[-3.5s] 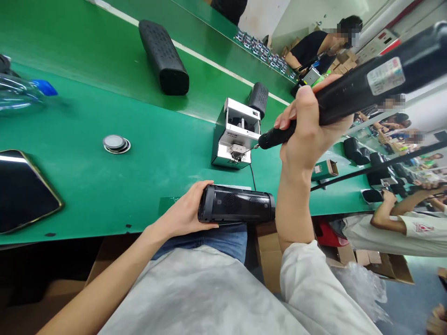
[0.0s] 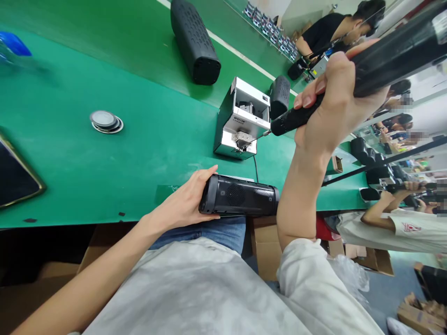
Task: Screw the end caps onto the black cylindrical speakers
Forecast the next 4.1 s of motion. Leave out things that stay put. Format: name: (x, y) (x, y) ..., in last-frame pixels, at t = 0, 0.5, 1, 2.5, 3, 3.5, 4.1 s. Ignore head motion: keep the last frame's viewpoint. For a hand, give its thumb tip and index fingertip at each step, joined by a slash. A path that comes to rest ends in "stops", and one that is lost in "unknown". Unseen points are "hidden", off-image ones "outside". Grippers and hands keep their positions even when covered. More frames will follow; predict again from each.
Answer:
black electric screwdriver: (363, 74) (360, 130) hidden hidden hidden (359, 264) (390, 59)
left hand: (218, 214)/(219, 166) (218, 215)/(218, 165) (217, 213)/(213, 163) (221, 218)/(217, 163) (221, 221)/(224, 167) (221, 223)/(222, 169) (217, 213)/(218, 165)
right hand: (338, 49)/(347, 58) (367, 76)/(384, 69) unknown

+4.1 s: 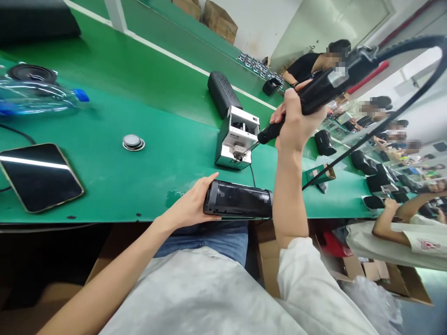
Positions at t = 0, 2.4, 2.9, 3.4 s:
black cylindrical speaker: (239, 200) (236, 200) (284, 159) (230, 195)
left hand: (219, 216)/(219, 173) (218, 215)/(215, 176) (255, 172)/(263, 181) (216, 215)/(205, 168)

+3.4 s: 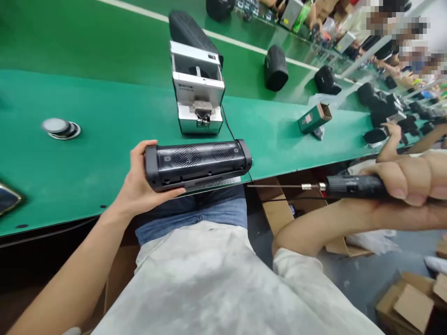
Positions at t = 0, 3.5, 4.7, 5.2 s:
black electric screwdriver: hidden outside hidden (284, 122)
left hand: (187, 189)/(156, 139) (184, 187)/(173, 152) (189, 190)/(158, 138) (185, 187)/(166, 144)

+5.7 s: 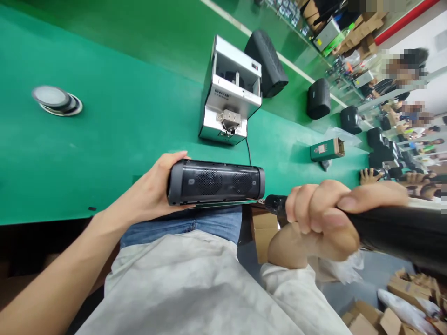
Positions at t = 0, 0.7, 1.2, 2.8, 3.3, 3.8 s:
black electric screwdriver: (367, 226) hidden hidden (351, 188) outside (294, 186)
black cylindrical speaker: (217, 183) (219, 184) (219, 185) hidden hidden outside

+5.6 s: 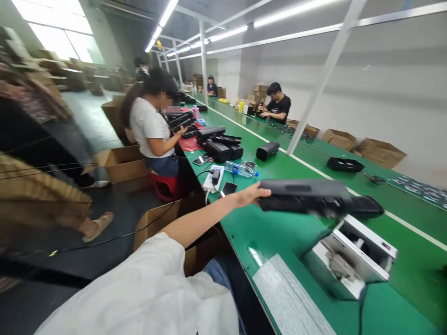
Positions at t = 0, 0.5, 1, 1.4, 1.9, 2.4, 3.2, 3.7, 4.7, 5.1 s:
black electric screwdriver: hidden hidden hidden outside (429, 252) (360, 229) (431, 240) outside outside outside
black cylindrical speaker: (304, 197) outside (309, 303) (312, 304) (311, 304) (308, 303) (303, 303) (300, 303) (309, 312) (309, 311)
left hand: (275, 193)/(276, 193) (313, 287)/(290, 287) (300, 246)/(280, 262) (273, 296)/(298, 257) (275, 309)/(299, 255) (274, 311)/(299, 257) unknown

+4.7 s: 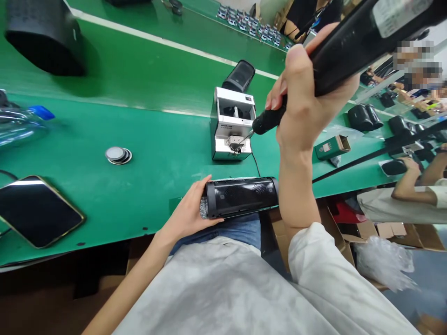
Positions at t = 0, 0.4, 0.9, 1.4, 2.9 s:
black electric screwdriver: (339, 58) (330, 55) (305, 71) (307, 85) (309, 119)
right hand: (292, 46)/(294, 60) (289, 45)/(290, 59) (282, 51)/(285, 65) (291, 55)/(301, 68) (295, 88)/(305, 95)

